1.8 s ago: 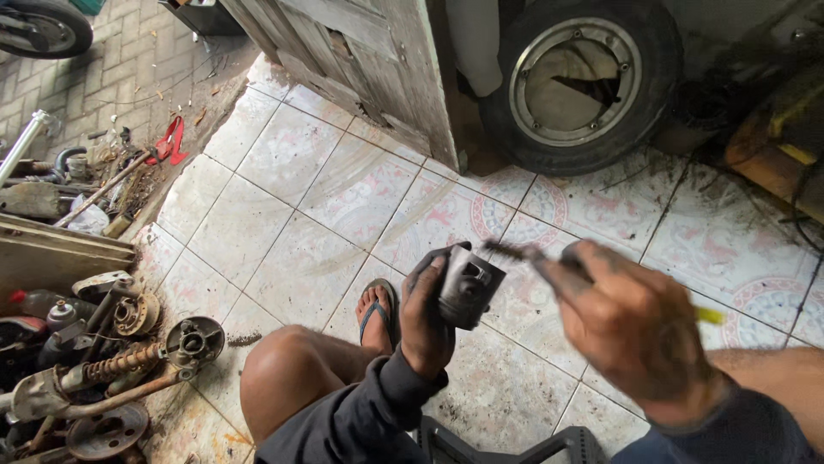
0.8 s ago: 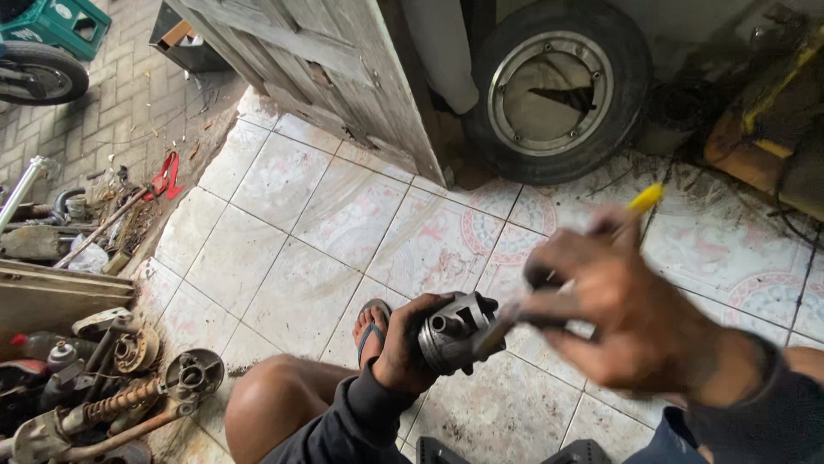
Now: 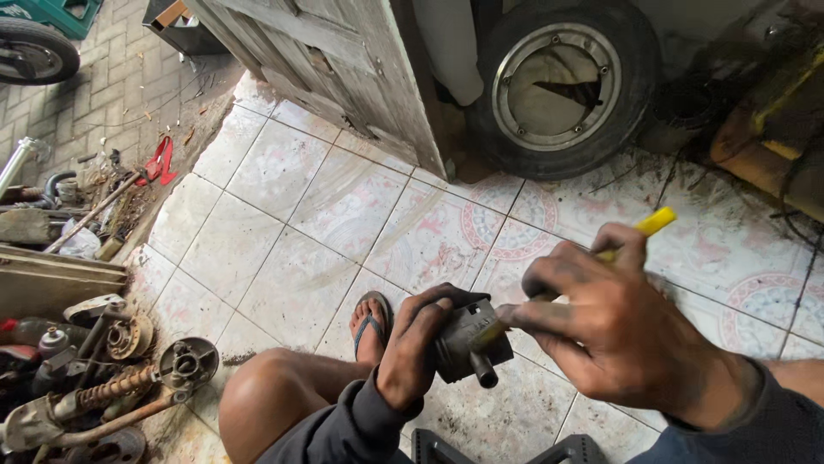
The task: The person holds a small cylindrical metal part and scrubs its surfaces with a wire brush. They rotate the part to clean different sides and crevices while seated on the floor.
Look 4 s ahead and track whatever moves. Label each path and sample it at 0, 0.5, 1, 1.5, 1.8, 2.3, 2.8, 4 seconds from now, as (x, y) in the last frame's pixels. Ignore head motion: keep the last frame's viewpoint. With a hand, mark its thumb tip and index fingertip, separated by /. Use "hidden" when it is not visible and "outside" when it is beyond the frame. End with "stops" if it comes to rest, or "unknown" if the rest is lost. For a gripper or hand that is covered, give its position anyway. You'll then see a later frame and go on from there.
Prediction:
gray metal piston with protruding pin: (469, 340) (455, 335) (458, 325) (462, 317) (452, 299) (462, 306) (465, 310) (451, 312)
yellow-handled wire brush: (574, 273) (578, 282) (594, 271) (582, 283) (585, 273) (541, 314) (568, 309) (546, 308)
left hand: (441, 304)/(474, 301) (397, 289)/(469, 296) (403, 269)/(471, 290) (407, 259)/(476, 292) (398, 258)/(478, 292) (443, 286)/(484, 285) (439, 284)/(484, 277) (423, 275)/(481, 290)
right hand: (525, 329)/(503, 321) (523, 325)/(501, 317) (531, 300)/(522, 293) (526, 311)/(511, 301) (535, 301)/(520, 291) (509, 348)/(472, 326) (512, 335)/(489, 322) (515, 344)/(479, 316)

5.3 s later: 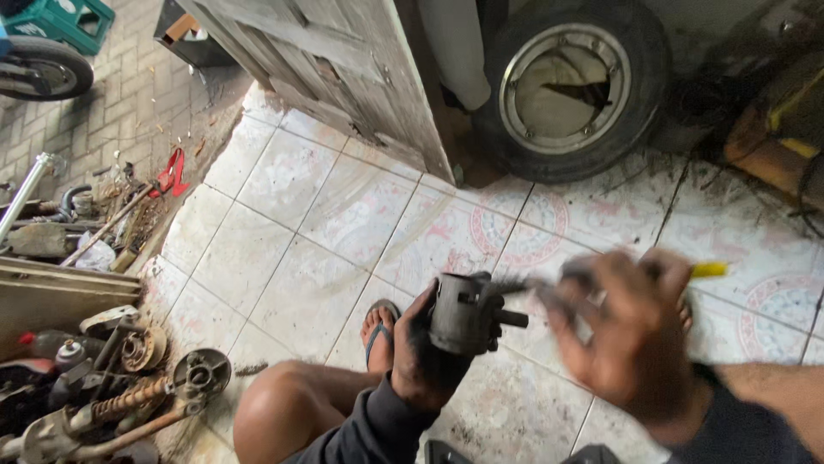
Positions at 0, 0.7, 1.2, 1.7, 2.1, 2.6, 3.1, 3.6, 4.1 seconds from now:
gray metal piston with protruding pin: (465, 313) (475, 336) (470, 333) (462, 321) (466, 332) (467, 331) (466, 324) (466, 317) (471, 315)
yellow-handled wire brush: (603, 280) (562, 298) (579, 288) (601, 267) (558, 320) (585, 275) (570, 278) (538, 336) (553, 308)
left hand: (435, 282)/(487, 279) (465, 295)/(504, 308) (447, 288)/(504, 313) (422, 267)/(488, 292) (445, 288)/(491, 285) (416, 279)/(491, 297) (434, 276)/(499, 295) (424, 279)/(486, 300) (447, 287)/(485, 294)
right hand: (542, 298)/(552, 304) (524, 341)/(504, 331) (531, 325)/(520, 317) (549, 297)/(550, 285) (519, 357)/(493, 335) (541, 301)/(539, 298) (521, 302)/(518, 292) (502, 366)/(472, 351) (501, 342)/(478, 331)

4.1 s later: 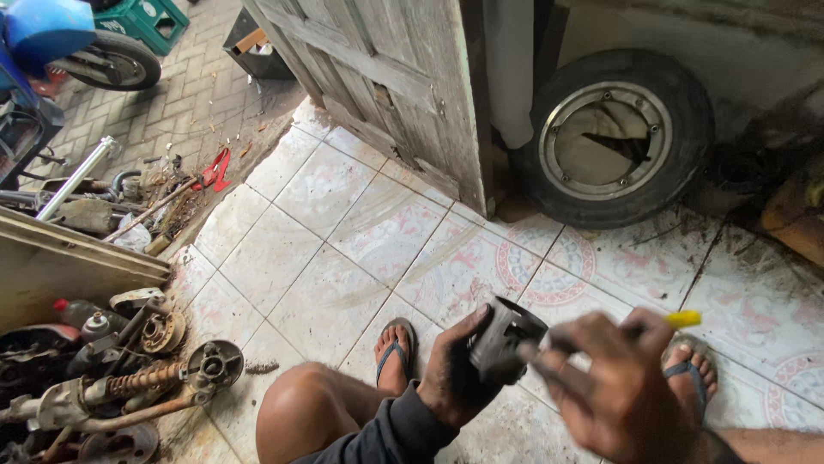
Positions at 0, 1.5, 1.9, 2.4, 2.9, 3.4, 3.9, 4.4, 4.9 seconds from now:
gray metal piston with protruding pin: (506, 340) (508, 341) (501, 340) (509, 353) (500, 331) (497, 340) (493, 352) (491, 323) (497, 338)
yellow-handled wire brush: (596, 343) (597, 359) (680, 285) (609, 336) (657, 320) (670, 300) (594, 362) (658, 290) (611, 329)
left hand: (486, 310)/(521, 321) (485, 303)/(535, 327) (484, 302)/(529, 318) (488, 313)/(534, 332) (495, 314)/(520, 301) (485, 324)/(537, 326) (446, 299)/(530, 338) (471, 294)/(521, 310) (477, 297)/(524, 327)
right hand: (540, 370)/(519, 354) (562, 401)/(530, 371) (604, 306)/(597, 294) (555, 359)/(537, 348) (592, 340)/(593, 330) (604, 324)/(585, 311) (546, 391)/(531, 374) (595, 301)/(595, 291) (558, 347)/(534, 328)

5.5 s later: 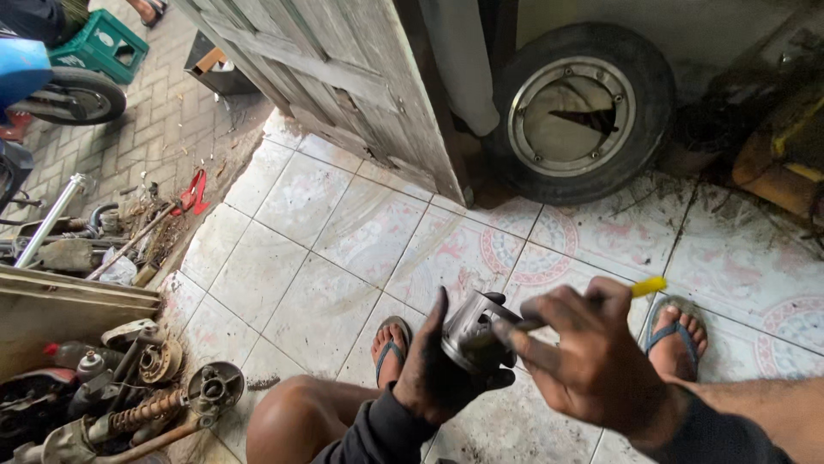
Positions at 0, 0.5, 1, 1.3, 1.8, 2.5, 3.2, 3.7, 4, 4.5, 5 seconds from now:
gray metal piston with protruding pin: (480, 334) (470, 333) (477, 350) (477, 340) (479, 335) (482, 344) (472, 323) (477, 335) (485, 340) (488, 342) (475, 336)
yellow-handled wire brush: (566, 316) (596, 276) (554, 356) (556, 337) (600, 283) (548, 331) (608, 240) (565, 283) (586, 257) (549, 297) (567, 297)
left hand: (443, 286)/(496, 302) (449, 303)/(505, 326) (460, 321)/(511, 316) (454, 307)/(501, 313) (458, 307)/(506, 313) (462, 315)/(496, 322) (452, 292)/(494, 307) (458, 298)/(499, 318) (466, 307)/(501, 315) (471, 307)/(498, 324) (452, 306)/(496, 314)
right hand: (518, 345)/(495, 329) (542, 308)/(530, 294) (520, 385)/(492, 375) (518, 376)/(492, 359) (542, 314)/(535, 299) (516, 366)/(493, 353) (557, 278)/(548, 275) (526, 326)/(520, 318) (538, 294)/(537, 290) (522, 342)/(500, 335) (537, 339)/(529, 335)

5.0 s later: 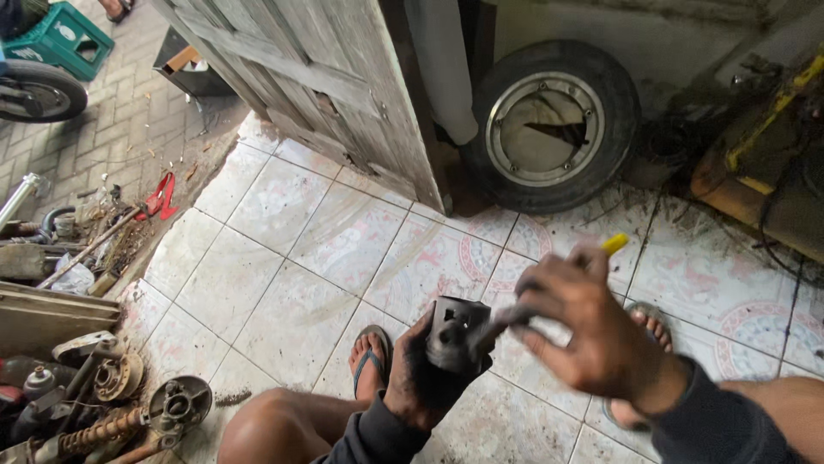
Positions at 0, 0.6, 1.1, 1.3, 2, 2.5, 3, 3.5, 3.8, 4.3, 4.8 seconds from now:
yellow-handled wire brush: (547, 293) (548, 298) (594, 251) (550, 302) (577, 261) (604, 249) (532, 313) (546, 319) (537, 331) (615, 256) (557, 292)
left hand: (434, 305)/(477, 312) (388, 290)/(477, 295) (390, 290)/(476, 305) (403, 297)/(465, 300) (433, 305)/(462, 295) (443, 310)/(461, 302) (440, 305)/(479, 306) (413, 290)/(462, 310) (420, 302)/(471, 316) (431, 305)/(487, 328) (446, 305)/(485, 314)
right hand: (519, 334)/(511, 331) (508, 340)/(481, 328) (543, 277)/(544, 275) (522, 334)/(498, 325) (530, 288)/(535, 287) (542, 272)/(542, 272) (501, 343)/(477, 332) (500, 352)/(483, 346) (495, 362)/(479, 363) (548, 286)/(540, 277) (509, 332)/(491, 308)

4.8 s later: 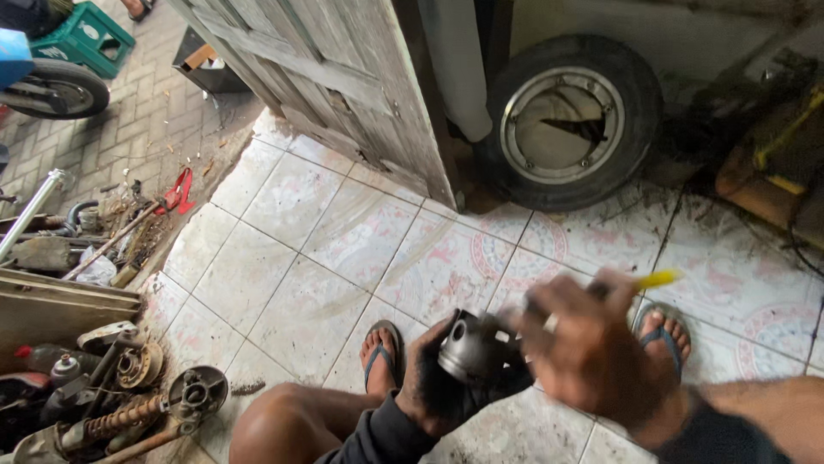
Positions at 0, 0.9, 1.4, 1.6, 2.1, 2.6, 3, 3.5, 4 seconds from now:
gray metal piston with protruding pin: (475, 351) (473, 346) (462, 344) (465, 342) (475, 357) (474, 361) (456, 349) (469, 357) (458, 336)
yellow-handled wire brush: (575, 303) (577, 316) (549, 345) (604, 257) (593, 274) (534, 340) (621, 252) (552, 339) (618, 261)
left hand: (460, 313)/(500, 323) (447, 312)/(501, 316) (443, 310)/(493, 313) (442, 305)/(490, 307) (458, 314)/(499, 336) (454, 323)/(487, 338) (441, 310)/(489, 326) (464, 350)/(497, 316) (399, 292)/(501, 318)
right hand: (525, 343)/(506, 318) (535, 347)/(512, 337) (512, 388)/(491, 379) (548, 297)/(538, 287) (544, 317)/(528, 310) (507, 388)/(490, 389) (556, 275)/(553, 268) (514, 372)/(495, 371) (557, 280)/(558, 283)

